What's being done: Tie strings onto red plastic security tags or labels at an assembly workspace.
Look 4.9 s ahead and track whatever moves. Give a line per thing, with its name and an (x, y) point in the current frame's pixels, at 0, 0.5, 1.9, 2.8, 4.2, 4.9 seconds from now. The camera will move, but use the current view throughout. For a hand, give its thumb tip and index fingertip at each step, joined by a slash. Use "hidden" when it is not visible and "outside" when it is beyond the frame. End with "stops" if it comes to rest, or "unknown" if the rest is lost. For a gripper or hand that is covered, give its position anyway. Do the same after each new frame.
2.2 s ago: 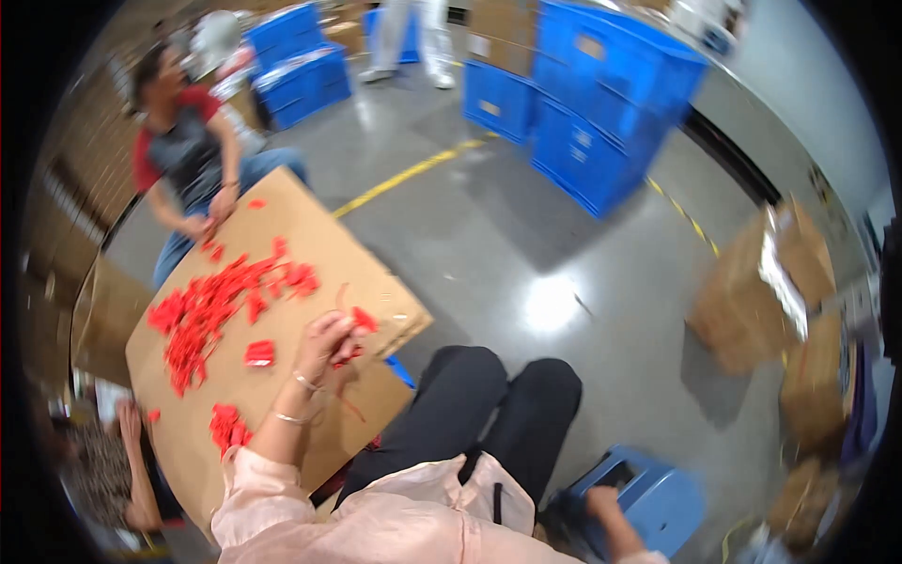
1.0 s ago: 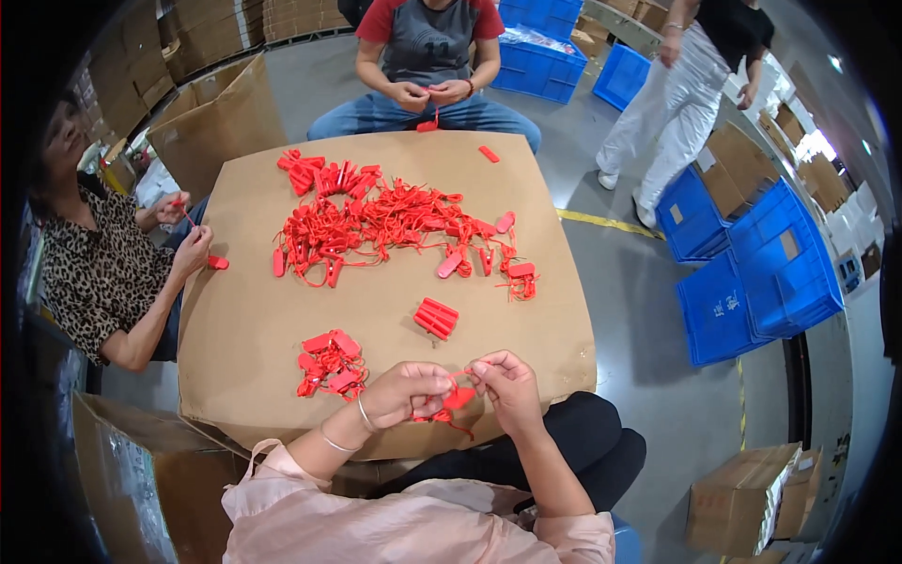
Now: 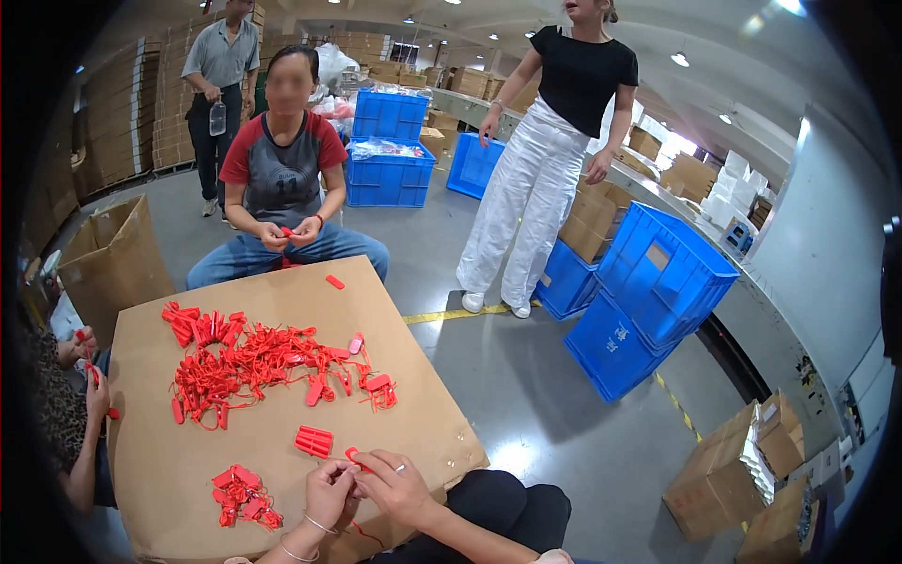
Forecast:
red plastic tag: (354, 455) (359, 459) hidden (352, 503) (387, 472) (387, 473)
bundled red string: hidden hidden hidden hidden (379, 510) (372, 480)
left hand: (353, 469)/(358, 471) (350, 471)/(355, 471) (345, 464)/(346, 461) (340, 479)/(346, 482) (377, 502)/(386, 494) (364, 476)/(369, 467)
right hand: (362, 485)/(358, 472) (369, 483)/(365, 472) (365, 474)/(366, 471) (360, 490)/(354, 483) (403, 469)/(401, 462) (403, 470)/(396, 462)

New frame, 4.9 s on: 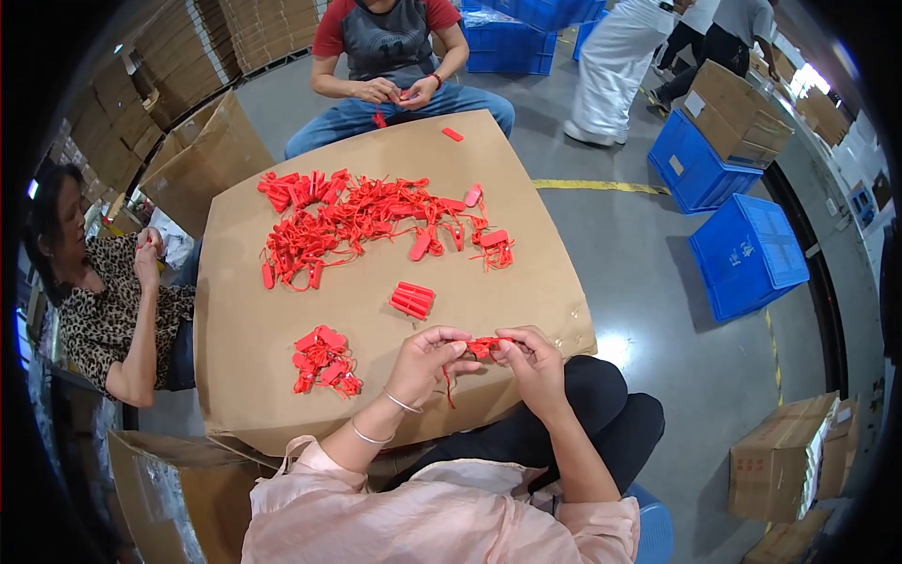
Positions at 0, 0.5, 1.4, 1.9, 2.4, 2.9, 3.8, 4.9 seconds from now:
red plastic tag: (486, 345) (494, 345) (483, 342) (500, 342) (501, 343) (487, 351) (480, 358) (480, 363)
bundled red string: (468, 351) (452, 348) (420, 352) (435, 344) (448, 351) (449, 347) (454, 362) (461, 369)
left hand: (460, 345)/(468, 335) (432, 339)/(438, 330) (400, 352)/(415, 346) (414, 346)/(427, 342) (416, 359)/(419, 354) (467, 358)/(471, 331) (467, 357)/(466, 357) (468, 359)/(472, 361)
right hand: (505, 344)/(499, 333) (516, 338)/(506, 331) (505, 337)/(497, 327) (521, 334)/(513, 325) (520, 333)/(513, 326) (506, 347)/(498, 340) (502, 354)/(501, 344) (486, 362)/(487, 356)

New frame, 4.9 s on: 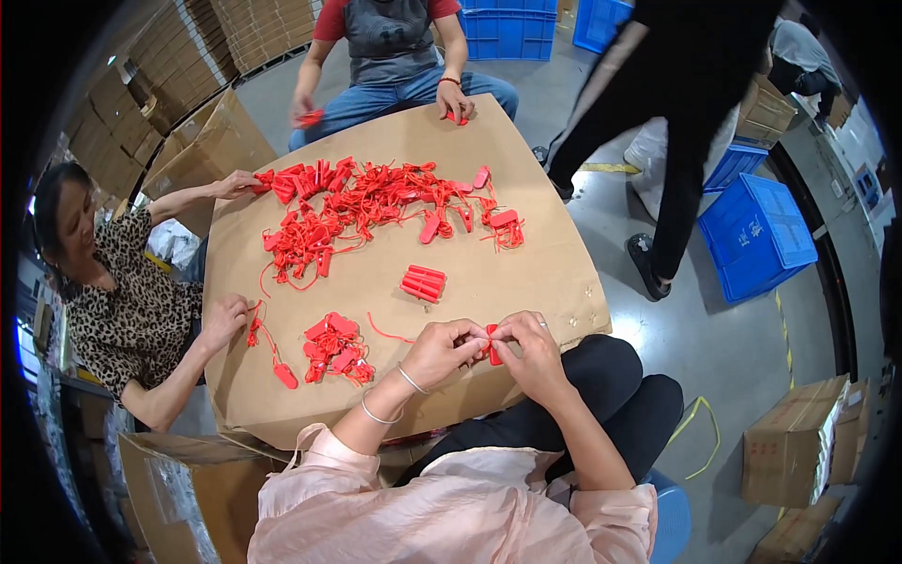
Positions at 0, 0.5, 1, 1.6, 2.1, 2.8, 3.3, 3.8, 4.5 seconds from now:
red plastic tag: (495, 344) (491, 338) (493, 338) (494, 341) (495, 342) (501, 336) (501, 334) (500, 333) (498, 325)
right hand: (501, 343)/(501, 337) (499, 342)/(501, 338) (501, 343)/(507, 342) (503, 342)/(506, 343) (502, 340)/(506, 343) (505, 339)/(508, 341) (509, 341)/(512, 341) (509, 334)/(509, 334) (512, 335)/(522, 307)

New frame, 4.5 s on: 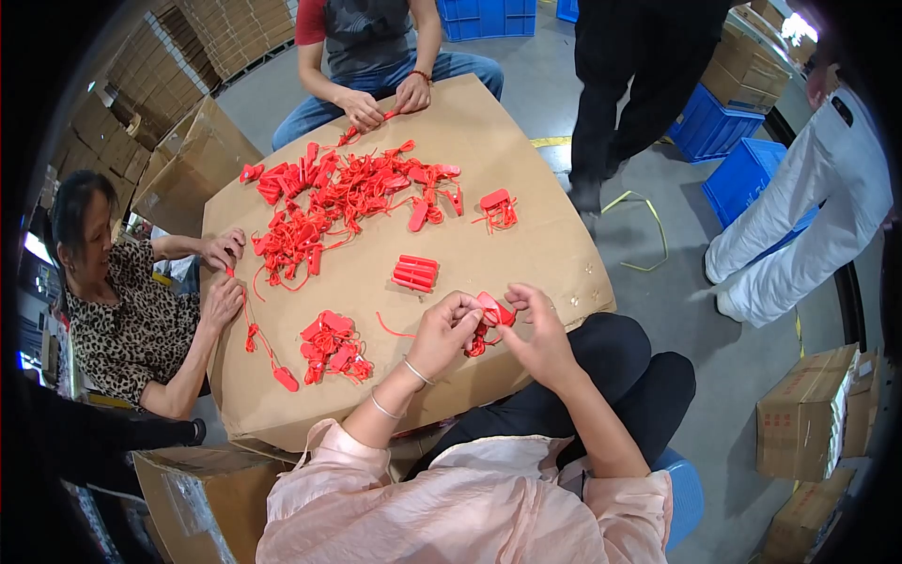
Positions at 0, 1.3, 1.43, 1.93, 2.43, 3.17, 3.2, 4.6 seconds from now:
red plastic tag: (495, 310) (646, 265) (620, 273) (506, 310) (486, 317) (463, 314) (464, 314) (421, 381)
bundled red string: (478, 340) (470, 339) (451, 326) (217, 357) (228, 408) stops
red tag with bundled cord: (498, 206) (498, 206) (498, 206) (498, 206) (498, 206) (492, 235) (492, 245) (397, 326)
left hand: (478, 313)/(481, 312) (472, 337)/(478, 332) (453, 321)/(461, 315) (223, 338)/(231, 340) (286, 341)/(283, 325) (465, 321)/(456, 310) (465, 321)/(456, 310) (426, 388)/(422, 375)
right hand: (510, 320)/(519, 290) (651, 260)/(644, 260) (628, 269)/(622, 267) (498, 318)/(499, 292) (487, 315)/(488, 296) (517, 252)/(514, 244) (519, 261)/(514, 253) (419, 331)/(411, 303)

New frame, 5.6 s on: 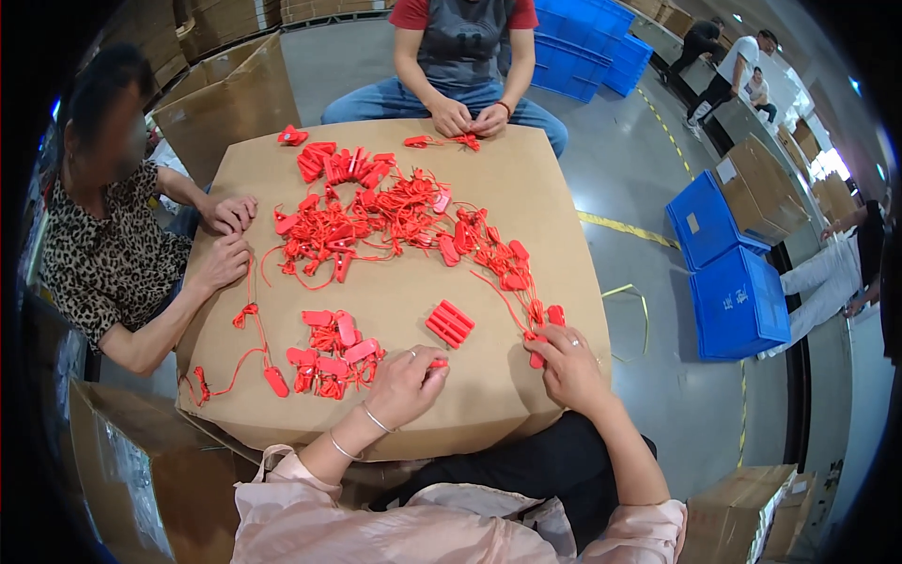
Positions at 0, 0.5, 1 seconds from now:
red plastic tag: (437, 364) (448, 371) (457, 363)
left hand: (444, 371)/(441, 361) (449, 381)/(449, 367) (459, 369)/(463, 354)
right hand: (552, 363)/(534, 344) (481, 297)/(482, 292) (498, 365)/(497, 361)

